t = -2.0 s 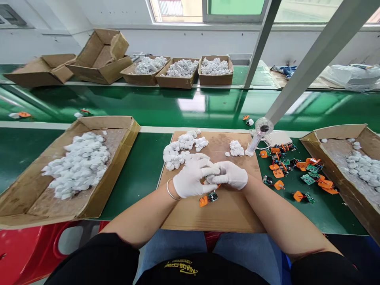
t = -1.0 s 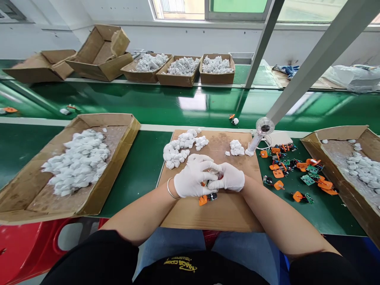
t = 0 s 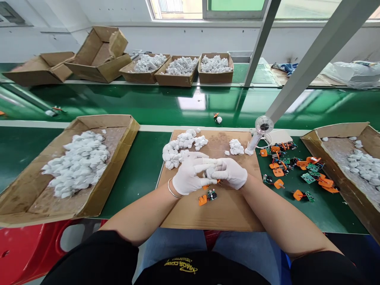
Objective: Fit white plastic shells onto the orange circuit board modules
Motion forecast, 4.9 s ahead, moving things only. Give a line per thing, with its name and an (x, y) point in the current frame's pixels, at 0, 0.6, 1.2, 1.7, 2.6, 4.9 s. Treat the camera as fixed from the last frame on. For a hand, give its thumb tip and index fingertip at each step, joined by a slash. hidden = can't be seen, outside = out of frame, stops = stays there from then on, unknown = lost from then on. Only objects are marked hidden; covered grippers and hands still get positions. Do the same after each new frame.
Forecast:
orange circuit board module: (216, 179) (214, 184) (214, 185) (218, 177) hidden (179, 119)
white plastic shell: (210, 173) (211, 173) (210, 175) (210, 173) (210, 181) (173, 123)
left hand: (219, 180)/(218, 164) (217, 183)/(221, 163) (216, 183)/(222, 169) (217, 177)/(220, 165) (213, 188)/(212, 180) unknown
right hand: (210, 176)/(212, 177) (217, 176)/(209, 170) (218, 176)/(212, 174) (215, 169)/(214, 173) (213, 184)/(209, 182) unknown

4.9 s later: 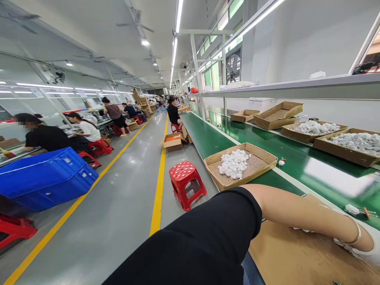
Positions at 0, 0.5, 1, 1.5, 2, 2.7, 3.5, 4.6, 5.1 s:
orange circuit board module: outside outside outside outside outside outside outside (361, 272) (359, 271)

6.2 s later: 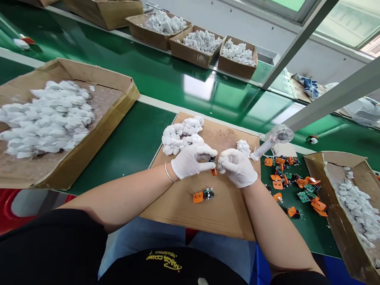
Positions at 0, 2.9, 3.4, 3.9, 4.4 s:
orange circuit board module: (213, 165) (218, 180) (213, 174) stops
left hand: (214, 163)/(216, 157) (215, 176)/(214, 164) (217, 179)/(218, 165) stops
right hand: (223, 163)/(223, 155) (213, 170)/(212, 169) (212, 171)/(216, 164) (214, 172)/(216, 164) (217, 168)/(218, 165)

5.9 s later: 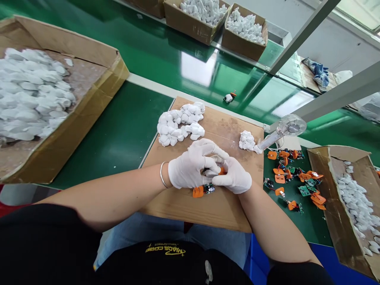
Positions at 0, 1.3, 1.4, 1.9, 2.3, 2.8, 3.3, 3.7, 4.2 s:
orange circuit board module: (221, 169) (222, 177) (223, 176) (221, 180) (223, 175) (221, 169) (218, 170) (218, 173) (221, 170)
white plastic shell: (213, 171) (215, 169) (216, 167) (214, 171) (218, 165) (216, 163) (216, 161) (216, 164) (213, 172)
left hand: (221, 172)/(212, 174) (220, 171)/(229, 161) (221, 172)/(230, 152) (222, 180)/(228, 167) (223, 181)/(235, 148) (222, 167)/(224, 153) (218, 165)/(224, 152) (216, 168)/(227, 152) (217, 179)/(214, 172)
right hand: (207, 181)/(202, 167) (221, 168)/(224, 163) (222, 167)/(225, 162) (222, 173)/(227, 168) (225, 165)/(224, 165) (219, 165)/(214, 161) (220, 160)/(217, 164) (220, 166)/(216, 164) (208, 182)/(212, 175)

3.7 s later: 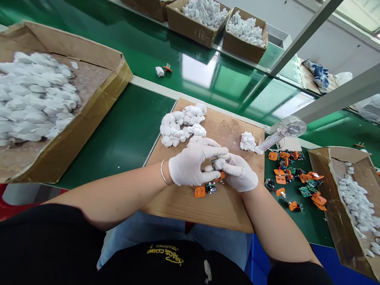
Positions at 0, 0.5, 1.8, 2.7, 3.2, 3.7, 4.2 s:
orange circuit board module: (220, 173) (222, 170) (223, 171) (213, 169) (218, 175) (222, 174) (225, 171)
white plastic shell: (218, 165) (215, 173) (214, 175) (217, 165) stops
left hand: (217, 169)/(228, 153) (219, 179)/(216, 172) (222, 176)/(215, 176) (219, 170)/(232, 155) (222, 171)/(230, 165) (225, 173)/(226, 163) (224, 174)/(233, 162)
right hand: (222, 166)/(218, 165) (210, 183)/(213, 176) (205, 181)/(212, 177) (222, 164)/(218, 161) (223, 168)/(218, 164) (226, 170)/(226, 163) (224, 172)/(228, 163)

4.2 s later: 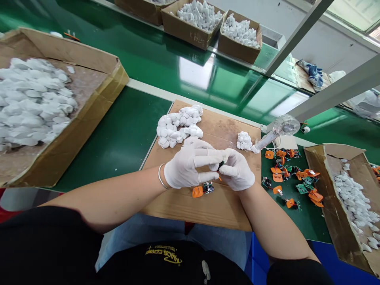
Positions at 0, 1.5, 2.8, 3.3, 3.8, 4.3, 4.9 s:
orange circuit board module: (220, 170) (217, 168) (219, 172) (239, 177) (314, 121) (322, 104) (322, 104)
white plastic shell: (214, 165) (210, 161) (211, 173) (225, 174) (305, 118) (311, 104) (311, 104)
left hand: (220, 173)/(228, 160) (217, 168)/(220, 155) (216, 177)/(213, 173) (216, 167)/(217, 158) (224, 117)/(220, 115) (233, 138)/(231, 125) (235, 146)/(227, 132)
right hand: (220, 170)/(224, 162) (217, 159)/(214, 164) (203, 178)/(213, 175) (220, 153)/(219, 146) (236, 147)/(241, 139) (234, 146)/(236, 135) (223, 150)/(232, 133)

